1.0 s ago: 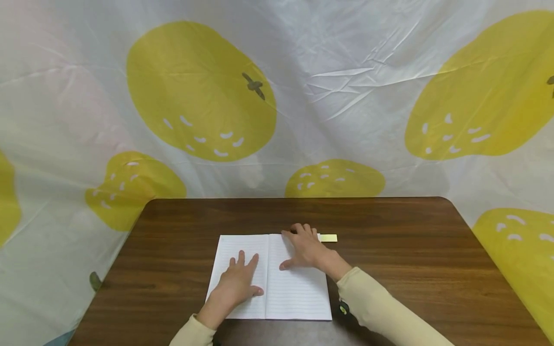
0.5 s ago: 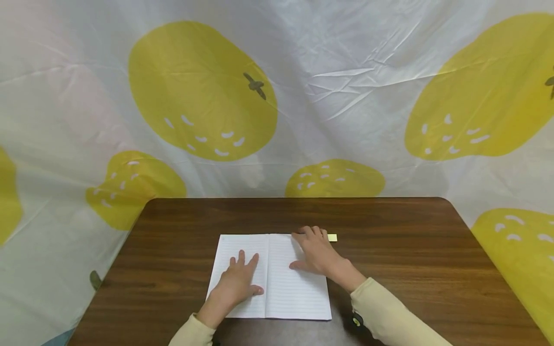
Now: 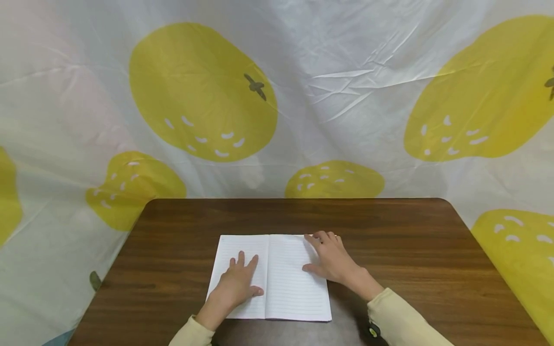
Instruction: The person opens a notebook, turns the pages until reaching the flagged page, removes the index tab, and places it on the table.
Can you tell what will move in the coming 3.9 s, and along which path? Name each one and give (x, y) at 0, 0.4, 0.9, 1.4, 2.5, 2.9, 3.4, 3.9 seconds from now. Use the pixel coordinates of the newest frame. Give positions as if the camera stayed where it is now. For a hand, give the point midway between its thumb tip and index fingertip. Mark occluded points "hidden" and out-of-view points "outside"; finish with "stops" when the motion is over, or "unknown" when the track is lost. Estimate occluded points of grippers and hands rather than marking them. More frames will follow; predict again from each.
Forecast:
left hand: (264, 268) (264, 268) (265, 268) (266, 266) (277, 260) (267, 258) (261, 261) (262, 269)
right hand: (306, 247) (311, 248) (317, 255) (311, 253) (287, 261) (289, 266) (292, 263) (287, 252)

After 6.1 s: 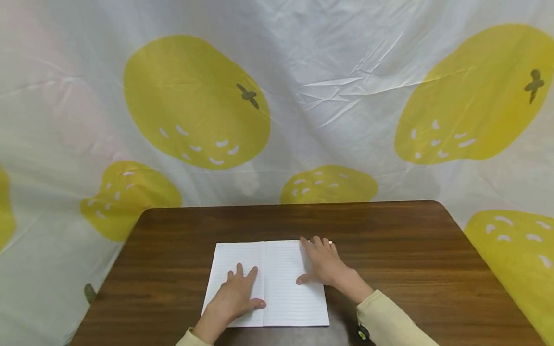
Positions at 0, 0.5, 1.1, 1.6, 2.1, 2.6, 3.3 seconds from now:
left hand: (265, 280) (264, 282) (263, 282) (263, 283) (264, 282) (263, 260) (270, 263)
right hand: (301, 254) (310, 251) (316, 250) (314, 262) (313, 258) (298, 262) (278, 268)

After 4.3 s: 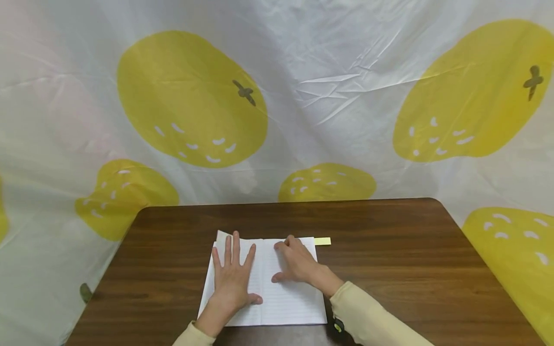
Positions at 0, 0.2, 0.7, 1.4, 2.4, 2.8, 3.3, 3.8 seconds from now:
right hand: (278, 258) (276, 256) (275, 254) (282, 255) (303, 249) (308, 248) (313, 256) (313, 265)

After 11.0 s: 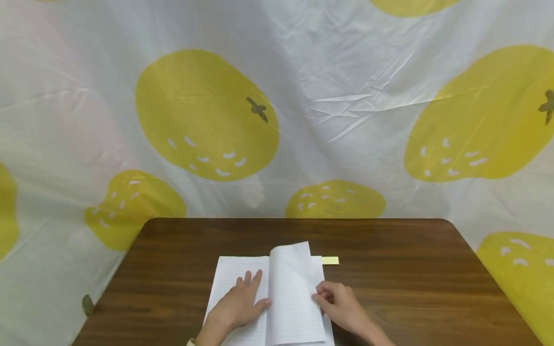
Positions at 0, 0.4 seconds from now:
left hand: (270, 279) (269, 267)
right hand: (314, 291) (297, 296)

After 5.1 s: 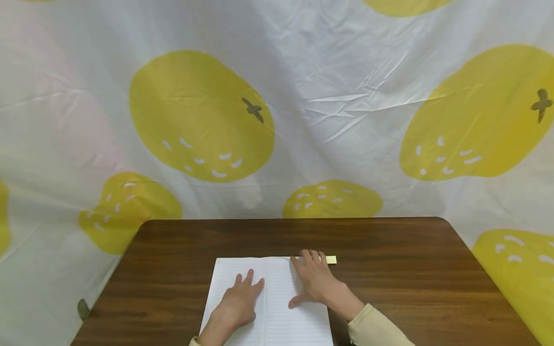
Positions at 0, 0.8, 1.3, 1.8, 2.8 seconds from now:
left hand: (264, 289) (268, 294) (268, 293) (265, 300) (274, 265)
right hand: (293, 275) (310, 268) (316, 274) (317, 287) (291, 286)

